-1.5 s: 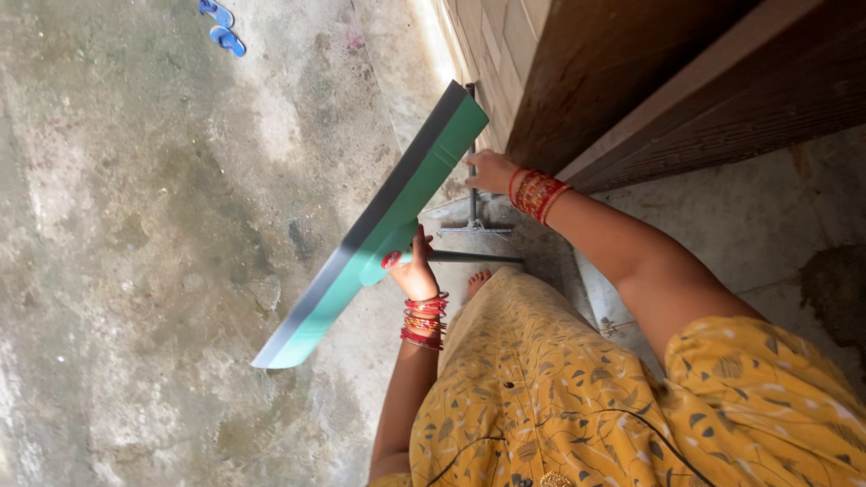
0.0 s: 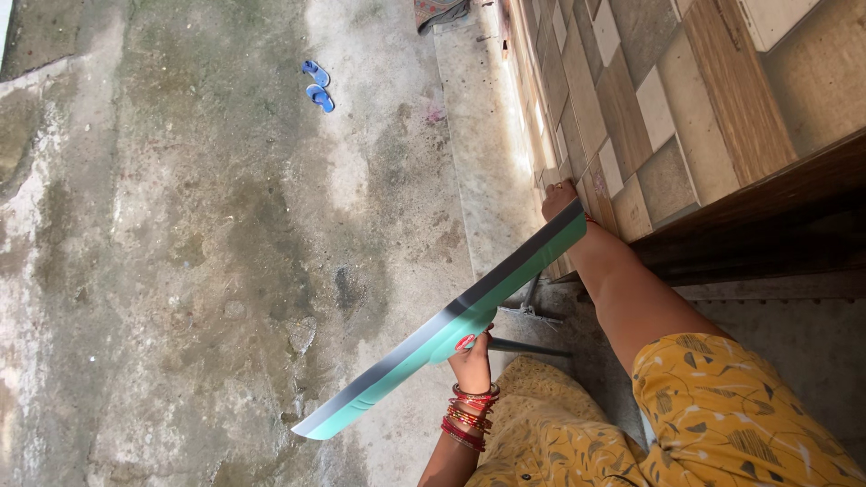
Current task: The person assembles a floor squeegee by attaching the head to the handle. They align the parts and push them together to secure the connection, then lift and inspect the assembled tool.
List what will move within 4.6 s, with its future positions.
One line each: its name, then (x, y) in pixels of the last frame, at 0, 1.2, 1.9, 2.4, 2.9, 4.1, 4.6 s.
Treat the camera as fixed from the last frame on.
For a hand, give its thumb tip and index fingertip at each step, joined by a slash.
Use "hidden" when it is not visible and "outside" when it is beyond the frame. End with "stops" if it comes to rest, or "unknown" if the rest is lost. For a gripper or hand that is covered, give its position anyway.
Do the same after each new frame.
large green floor squeegee: (453, 327) (565, 302) (633, 249) (629, 219) (589, 217) (609, 225) (611, 210)
small gray floor squeegee: (532, 291) (610, 370) (633, 368) (656, 360) (670, 334) (633, 355) (628, 358)
left hand: (483, 331)/(483, 322) (584, 313)/(580, 303) (661, 285)/(652, 271) (655, 261)/(648, 238) (653, 245)/(655, 240) (661, 255)/(658, 242) (645, 243)/(643, 223)
right hand: (561, 228)/(554, 202) (651, 408)/(654, 404) (672, 407)/(670, 405) (685, 393)/(682, 395) (697, 345)/(685, 342) (657, 360)/(647, 357) (648, 360)/(641, 358)

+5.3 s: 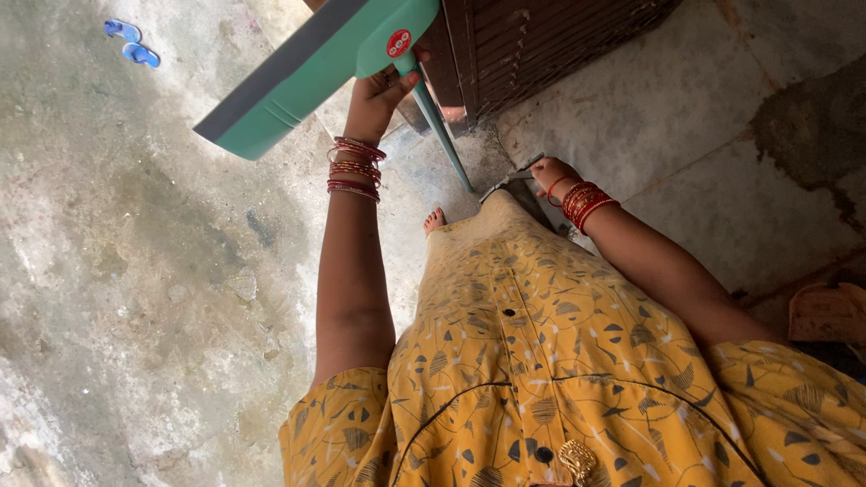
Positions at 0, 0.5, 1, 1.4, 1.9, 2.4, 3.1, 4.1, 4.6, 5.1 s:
large green floor squeegee: (384, 30) (371, 38) (361, 62) (352, 57) (349, 66) (301, 100) (204, 180) (205, 243) (275, 185) (284, 171)
small gray floor squeegee: (521, 173) (520, 176) (518, 179) (520, 179) (521, 180) (516, 188) (516, 188) (515, 188) (505, 207) (505, 205)
left hand: (413, 78)/(412, 49) (405, 88)/(397, 53) (385, 83)/(373, 64) (383, 83)/(372, 68) (379, 85)/(373, 59) (335, 98)/(339, 101) (231, 152)/(254, 160) (220, 210)/(235, 211) (294, 162)/(300, 161) (307, 154)/(313, 156)
right hand: (532, 168)/(532, 170) (533, 172)/(533, 175) (534, 173)/(534, 176) (532, 173)/(533, 176) (535, 173)/(535, 177) (527, 172)/(528, 175) (530, 171)/(532, 172) (525, 169)/(528, 170) (501, 193)/(504, 187) (500, 190)/(504, 184)

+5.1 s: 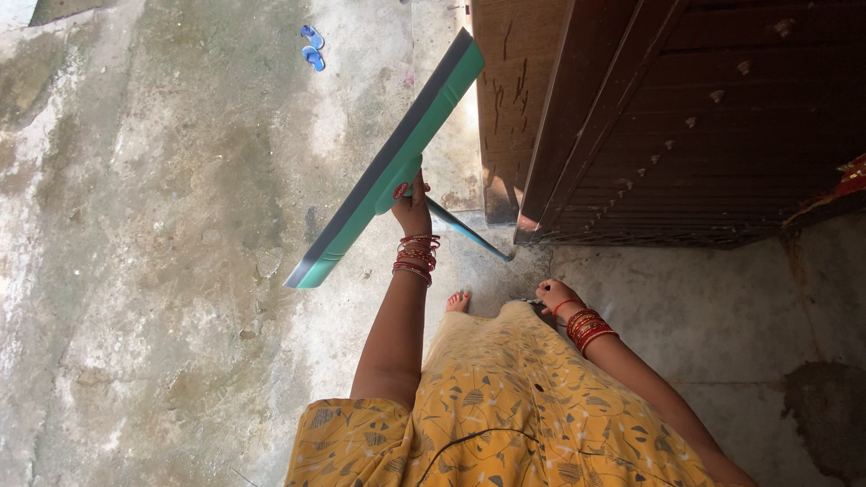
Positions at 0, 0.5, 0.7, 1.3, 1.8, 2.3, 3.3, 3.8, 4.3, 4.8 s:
large green floor squeegee: (392, 173) (414, 171) (418, 173) (431, 169) (447, 156) (455, 146) (436, 149) (431, 148) (431, 155) (455, 153)
small gray floor squeegee: (533, 303) (544, 298) (552, 297) stops
left hand: (418, 172)/(420, 175) (434, 177)/(435, 176) (440, 176)/(441, 179) (449, 174)/(450, 176) (472, 167)/(471, 169) (470, 162)/(479, 162) (429, 167)/(449, 166) (425, 165)/(451, 160) (452, 170)/(460, 180) (476, 169)/(481, 175)
right hand: (537, 289)/(541, 286) (556, 279)/(558, 278) (566, 279)/(567, 278) (561, 287)/(561, 284) (564, 288)/(565, 286) stops

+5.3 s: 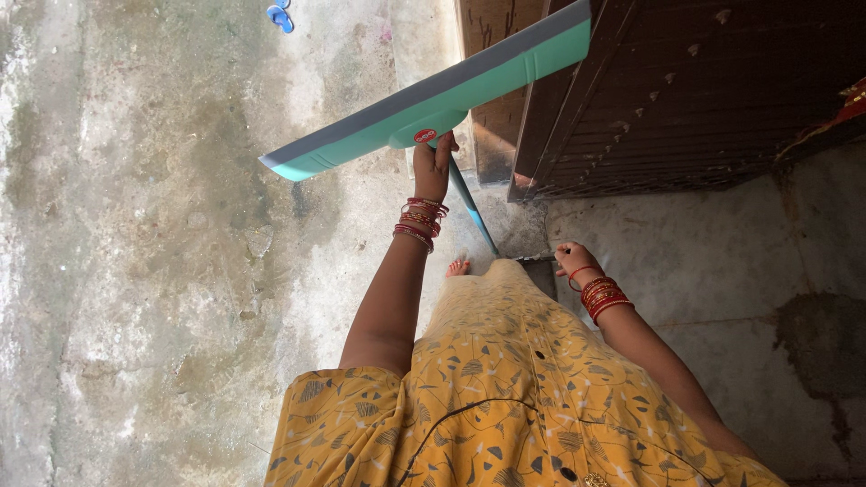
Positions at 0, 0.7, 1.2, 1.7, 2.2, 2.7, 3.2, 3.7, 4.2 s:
large green floor squeegee: (424, 119) (460, 123) (458, 122) (451, 120) (443, 121) (438, 124) (427, 161) (432, 166) (440, 170)
small gray floor squeegee: (545, 257) (545, 258) (546, 257) (546, 258) (547, 259) (549, 263) (551, 226) (535, 231) (549, 251)
left hand: (447, 133)/(455, 139) (484, 139)/(485, 153) (481, 138)/(483, 151) (476, 135)/(478, 151) (467, 134)/(471, 145) (461, 137)/(463, 148) (447, 165)/(436, 150) (454, 165)/(440, 151) (462, 168)/(450, 166)
right hand: (559, 252)/(559, 249) (560, 252)/(560, 249) (559, 252)/(560, 249) (560, 253)/(559, 250) (559, 252)/(560, 249) (557, 245)/(558, 246) (570, 201)/(578, 196) (548, 215)/(559, 208) (565, 236)/(574, 230)

